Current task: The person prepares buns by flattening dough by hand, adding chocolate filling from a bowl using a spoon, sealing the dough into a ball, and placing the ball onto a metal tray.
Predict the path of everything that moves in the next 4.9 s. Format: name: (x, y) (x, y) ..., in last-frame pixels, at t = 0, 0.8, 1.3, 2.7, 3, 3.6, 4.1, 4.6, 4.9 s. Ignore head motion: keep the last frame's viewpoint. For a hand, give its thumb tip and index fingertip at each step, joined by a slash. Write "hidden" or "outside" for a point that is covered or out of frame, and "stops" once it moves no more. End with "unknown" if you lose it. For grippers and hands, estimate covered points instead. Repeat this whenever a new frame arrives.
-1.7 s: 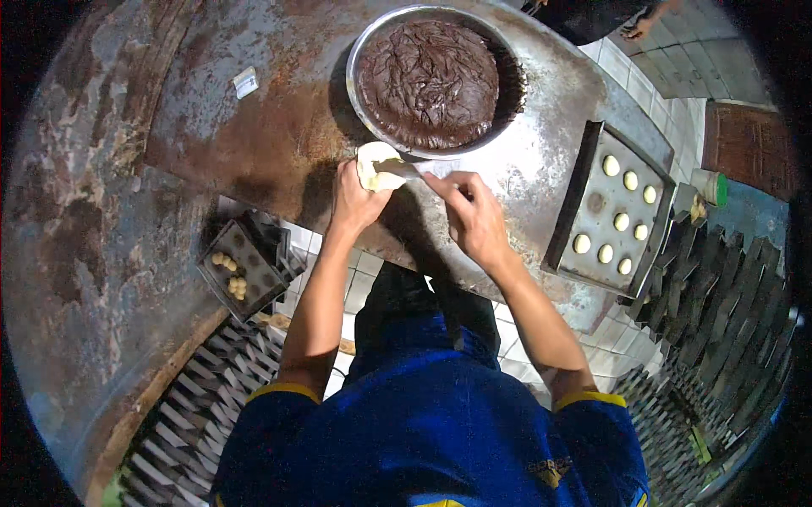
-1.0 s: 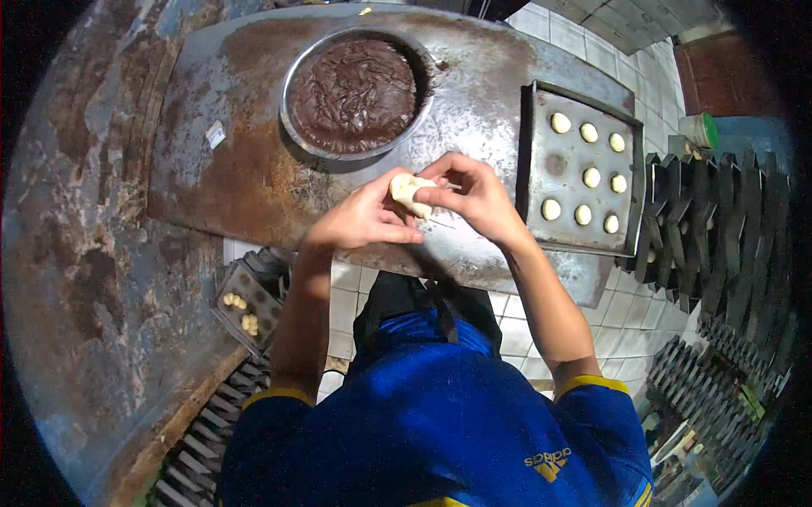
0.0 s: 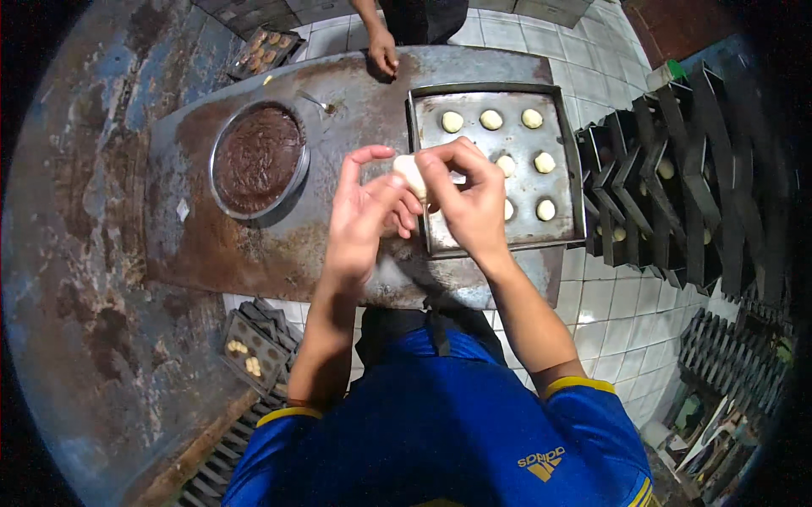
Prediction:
pale dough piece: (410, 175) (543, 100) (451, 145) (418, 122) hidden hidden hidden hidden hidden
stack of metal baking trays: (256, 351) (256, 351) (256, 351) (256, 351) (256, 351) (256, 351) (273, 353) (279, 343) (278, 345)
left hand: (404, 174)/(393, 155) (549, 251)/(537, 167) (472, 180)/(458, 143) (304, 404)/(309, 405) (281, 455)/(289, 456) (293, 424)/(301, 417) (308, 386)/(308, 376) (313, 368)/(315, 360) (312, 370)/(314, 362)
right hand: (418, 168)/(416, 164) (511, 239)/(485, 189) (458, 174)/(459, 156) (367, 334)/(362, 337) (282, 349)/(285, 353) (246, 323)/(255, 321) (249, 284)/(254, 281) stops

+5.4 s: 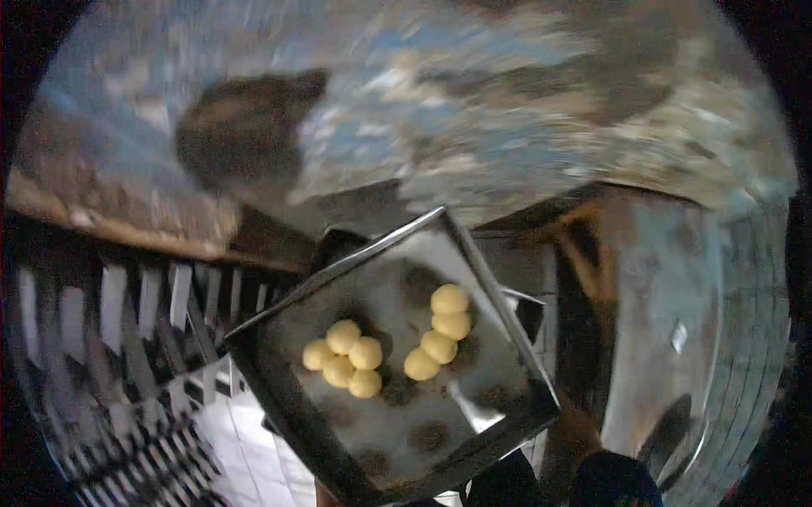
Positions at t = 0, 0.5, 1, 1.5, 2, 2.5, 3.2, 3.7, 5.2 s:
stack of metal baking trays: (396, 361) (412, 365) (466, 339) (467, 313) (432, 340) stops
pale dough piece: (449, 300) (449, 300) (449, 300) (449, 300) (449, 300) (560, 323) (419, 272) (319, 209) (267, 162)
left hand: (327, 399)/(334, 397) (336, 326)/(344, 315) (407, 275)/(415, 273) (416, 227)/(421, 230) (295, 153)/(305, 147) (213, 284)/(218, 264) (134, 189)/(172, 260) (115, 91)/(124, 98) (206, 124)/(211, 116)
right hand: (475, 357)/(468, 353) (573, 418)/(564, 393) (535, 429)/(533, 408) (483, 415)/(480, 398) outside/(491, 505) (552, 410)/(555, 384) (159, 305)/(175, 286) (99, 101)/(113, 111) (283, 142)/(292, 136)

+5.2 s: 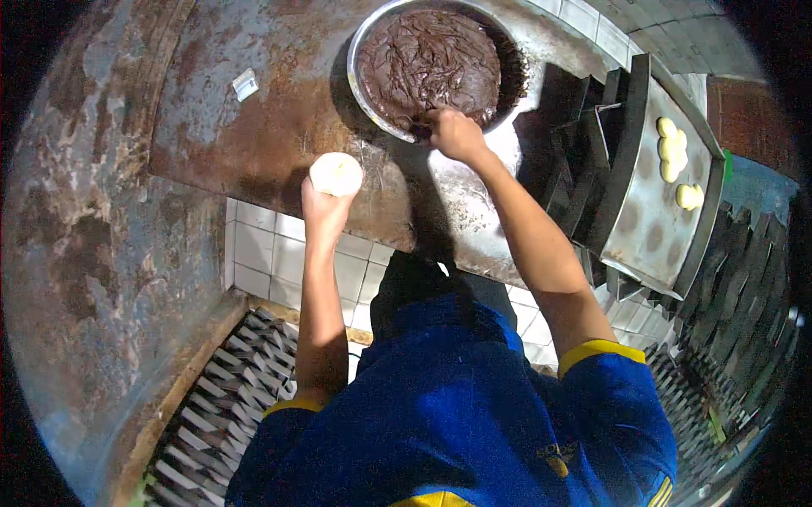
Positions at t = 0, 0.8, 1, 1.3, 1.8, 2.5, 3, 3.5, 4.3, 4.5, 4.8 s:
metal spoon: (431, 117) (421, 184) (429, 185) (454, 201) hidden hidden hidden hidden (498, 245) stops
pale dough piece: (335, 174) (378, 163) (397, 169) (373, 159) (471, 224) (556, 307) (579, 392) (591, 422) (539, 434) (548, 439) (590, 443)
left hand: (361, 176)/(347, 166) (398, 171)/(393, 154) (411, 175)/(406, 157) (402, 166)/(391, 151) (468, 244)/(472, 216) (546, 294)/(563, 269) (586, 402)/(589, 379) (586, 427)/(593, 404) (551, 471)/(559, 435) (572, 466)/(591, 460) (603, 475)/(638, 462)
right hand: (435, 130)/(429, 120) (463, 219)/(439, 189) (467, 215)/(441, 186) (483, 220)/(471, 197) (463, 272)/(481, 196) (536, 345)/(584, 294) (588, 422)/(623, 411) (595, 432)/(606, 426) (550, 430)/(562, 410) (546, 444)/(575, 392) (585, 440)/(603, 406)

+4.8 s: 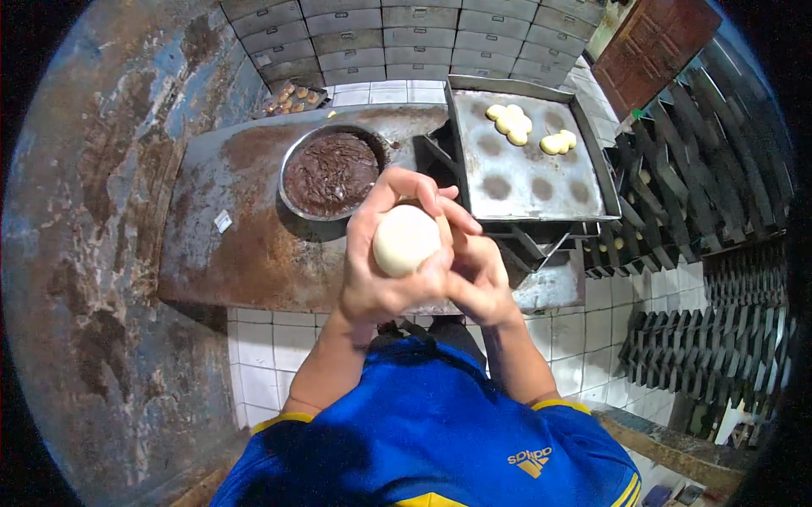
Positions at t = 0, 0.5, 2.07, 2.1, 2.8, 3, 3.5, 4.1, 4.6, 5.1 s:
metal spoon: (415, 267) (415, 267) (415, 267) (415, 267) (415, 267) (415, 267) (415, 267) (387, 240) (335, 198) (304, 210)
pale dough piece: (407, 241) (506, 198) (496, 187) stops
pale dough piece: (567, 138) (567, 138) (564, 142) (565, 142) (565, 153) (515, 137) (370, 182) (309, 253) (291, 253) (305, 230)
left hand: (461, 269)/(445, 207) (527, 201)/(506, 161) (571, 186)/(563, 163) (576, 180)/(571, 157) (558, 128)/(559, 156) (493, 105)/(502, 138) (379, 169)/(379, 163) (323, 254)/(321, 247) (303, 252)/(301, 248) (319, 232)/(312, 223)
right hand: (439, 270)/(425, 229) (524, 213)/(518, 174) (573, 150)/(561, 136) (572, 151)/(561, 137) (564, 167)/(564, 157) (506, 136)/(508, 137) (366, 155)/(364, 164) (396, 255)/(395, 247) (346, 213)/(348, 211) (333, 224)/(317, 213)

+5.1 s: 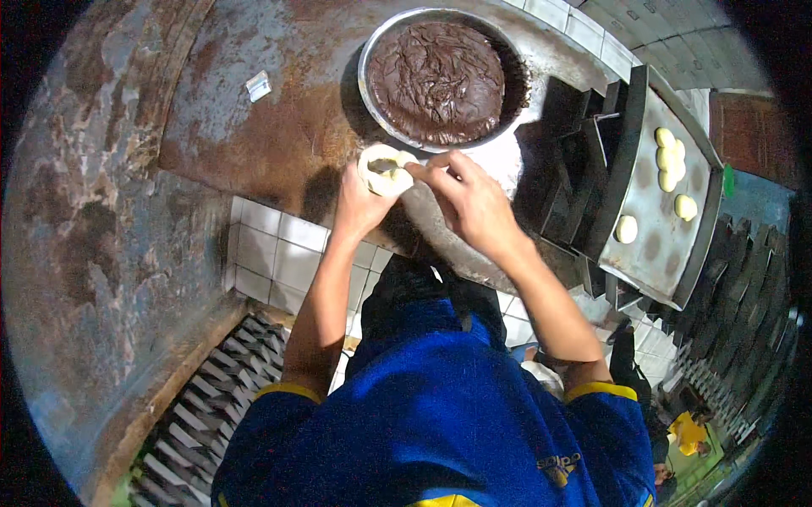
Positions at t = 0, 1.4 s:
metal spoon: (406, 166) (541, 329)
pale dough piece: (386, 170) (503, 263)
left hand: (406, 179)/(397, 159) (512, 281)/(517, 249)
right hand: (439, 194)/(420, 169) (500, 327)/(554, 235)

